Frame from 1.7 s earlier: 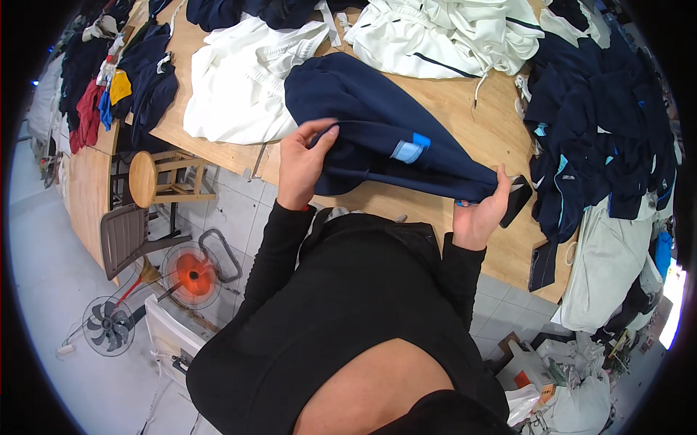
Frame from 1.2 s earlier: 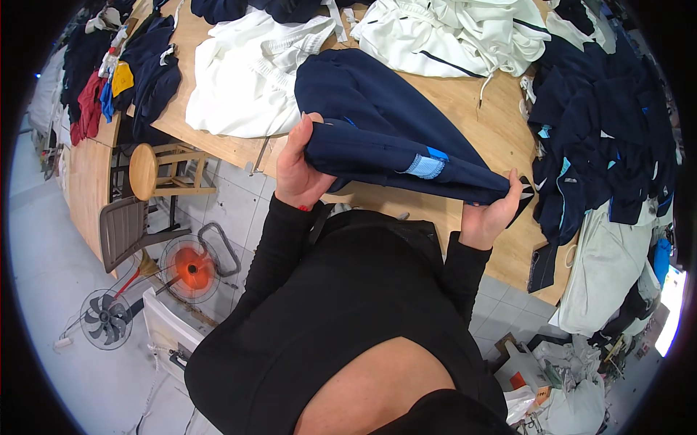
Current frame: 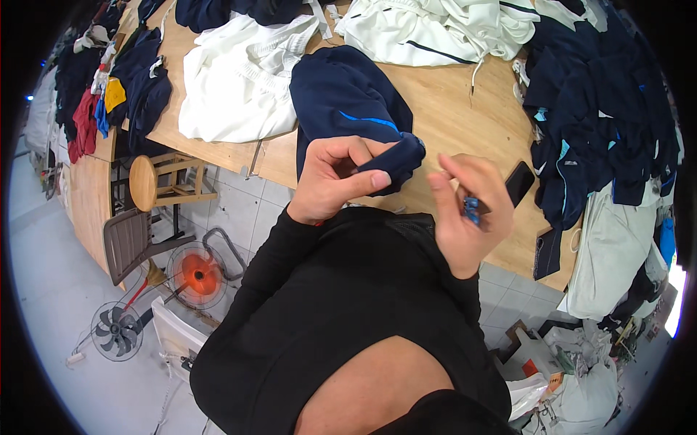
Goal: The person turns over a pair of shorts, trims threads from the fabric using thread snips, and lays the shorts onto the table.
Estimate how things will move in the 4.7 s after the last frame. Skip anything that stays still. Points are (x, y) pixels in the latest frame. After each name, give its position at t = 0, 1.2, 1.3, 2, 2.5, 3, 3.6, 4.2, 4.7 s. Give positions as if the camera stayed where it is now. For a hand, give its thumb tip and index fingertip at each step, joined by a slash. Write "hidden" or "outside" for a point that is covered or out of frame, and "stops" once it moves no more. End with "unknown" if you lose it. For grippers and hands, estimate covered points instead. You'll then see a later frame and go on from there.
navy shorts with blue stripe: (351, 111) (350, 110) (351, 109) (351, 108) (369, 122) (368, 125) (371, 126) (368, 125) (354, 119)
blue thread snips: (472, 209) (446, 197) (452, 200) (462, 179) (479, 214) (503, 212) (501, 215) (500, 203) (525, 181)
left hand: (385, 177)/(370, 180) (390, 190)/(371, 194) (389, 191)/(369, 194) (392, 171)/(384, 165) (300, 143)/(303, 142) (274, 133)/(259, 132) (269, 136)/(268, 110) (268, 132)/(262, 106) (297, 151)/(285, 124)
right hand: (434, 172)/(447, 157) (413, 174)/(434, 174) (418, 172)/(437, 175) (424, 169)/(427, 156) (477, 175)/(477, 177) (494, 177)/(499, 180) (492, 182)/(502, 182) (496, 173)/(506, 181) (520, 160)/(528, 155)

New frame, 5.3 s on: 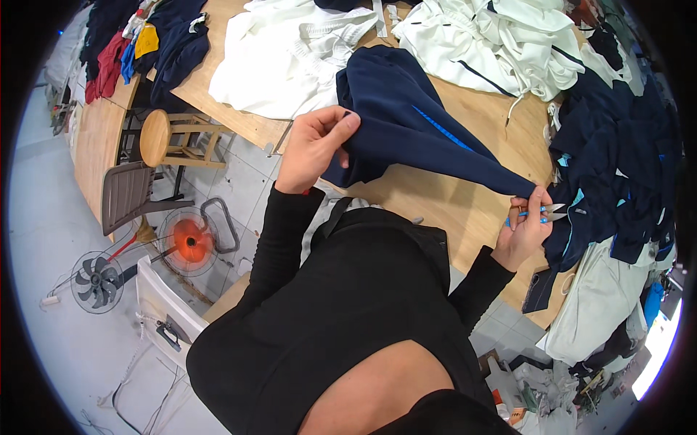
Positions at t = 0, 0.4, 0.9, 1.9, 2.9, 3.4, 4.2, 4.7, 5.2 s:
navy shorts with blue stripe: (405, 122) (396, 120) (397, 119) (411, 123) (424, 120) (425, 123) (423, 120) (408, 113) (427, 135)
blue thread snips: (537, 215) (530, 210) (523, 202) (545, 206) (494, 220) (485, 225) (479, 219) (512, 215) (564, 221)
left hand: (355, 122)/(361, 130) (320, 91)/(333, 112) (309, 90)/(321, 110) (450, 208)/(457, 188) (450, 200)/(442, 190) (447, 208)/(448, 188) (447, 210)/(447, 189) (416, 159)/(416, 147) (372, 180)/(379, 135)
right hand: (540, 191)/(537, 184) (523, 186)/(517, 184) (506, 178)/(498, 171) (526, 177)/(519, 167) (461, 208)/(497, 194) (454, 211)/(484, 204) (448, 211)/(477, 202) (480, 202)/(508, 178) (562, 197)/(562, 200)

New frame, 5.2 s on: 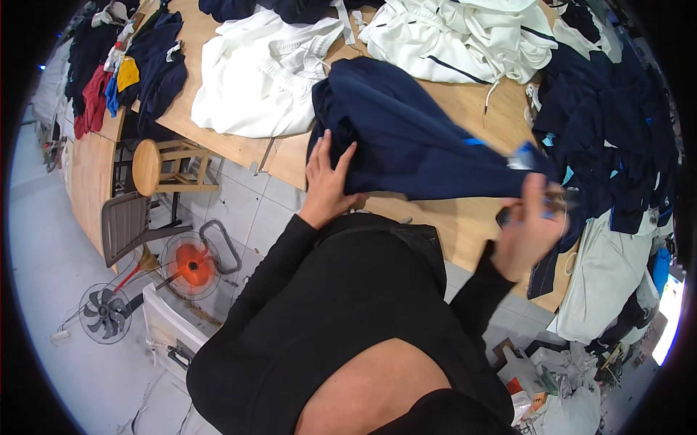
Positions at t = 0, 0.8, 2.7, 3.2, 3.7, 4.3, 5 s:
navy shorts with blue stripe: (401, 136) (461, 154) (460, 146) (457, 154) (445, 154) (436, 173) (449, 164)
blue thread snips: (550, 202) (431, 203) hidden hidden (422, 213) (465, 234) (504, 234)
left hand: (357, 186)/(357, 142) (365, 166)/(366, 138) (377, 138)/(374, 133) (373, 136)/(369, 134) (350, 143)/(348, 143) (339, 147)/(348, 142) (320, 128)/(339, 111)
right hand: (545, 178)/(545, 181) (418, 198)/(424, 192) (444, 186)/(449, 178) (434, 190)/(434, 182) (416, 201)/(423, 199) (491, 191)/(483, 189) (527, 213)/(527, 195)

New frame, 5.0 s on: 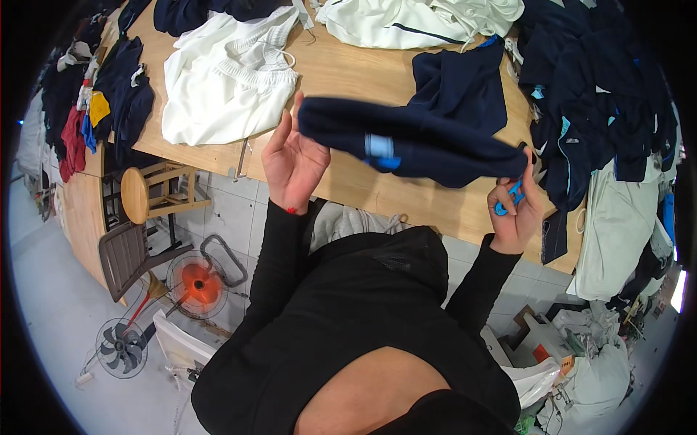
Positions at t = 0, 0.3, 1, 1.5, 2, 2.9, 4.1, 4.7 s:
blue thread snips: (510, 197) (509, 192) (464, 163) (466, 163) (463, 161) (467, 163) (465, 161) (470, 164)
left hand: (285, 115)/(303, 94) (286, 117)/(301, 97) outside outside outside outside outside outside
right hand: (530, 169)/(527, 150) (525, 164)/(526, 142) (473, 141)/(471, 128) (473, 139)/(470, 126) (475, 142)/(472, 126) (475, 141)/(472, 126) (475, 140)/(471, 125) (480, 142)/(478, 127)

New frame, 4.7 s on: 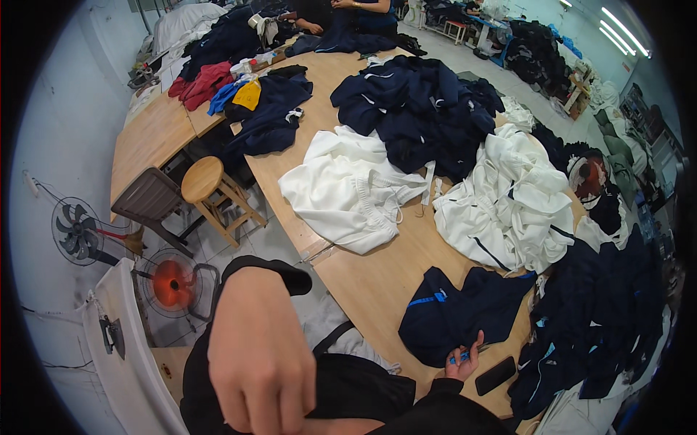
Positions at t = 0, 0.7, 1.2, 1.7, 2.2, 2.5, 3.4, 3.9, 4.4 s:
left hand: (238, 428)/(258, 430) (262, 383)/(272, 380) (262, 385)/(278, 384) (239, 395)/(257, 395) (257, 397)/(279, 396) (260, 400)/(282, 398) (259, 386)/(261, 373) (263, 384)/(266, 371) (263, 384)/(275, 371)

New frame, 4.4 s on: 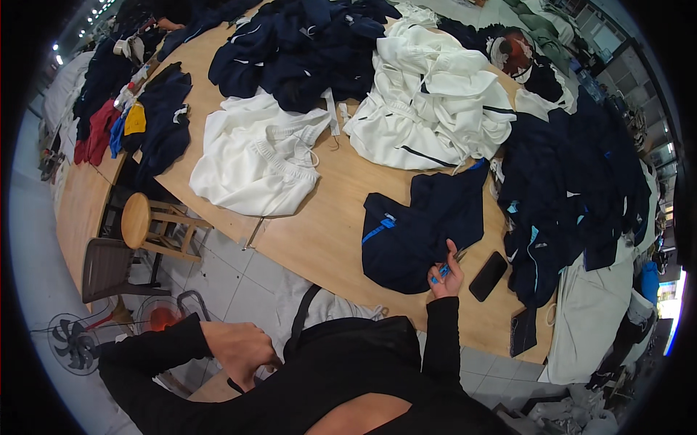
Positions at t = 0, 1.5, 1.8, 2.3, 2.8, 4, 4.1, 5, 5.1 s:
left hand: (262, 387)/(267, 368) (273, 380)/(282, 363) (280, 375)/(283, 357) (286, 367)/(284, 350) (277, 359)/(282, 349) (290, 348)/(284, 338) (289, 347)/(284, 337) (367, 427)/(377, 392) (369, 418)/(382, 382)

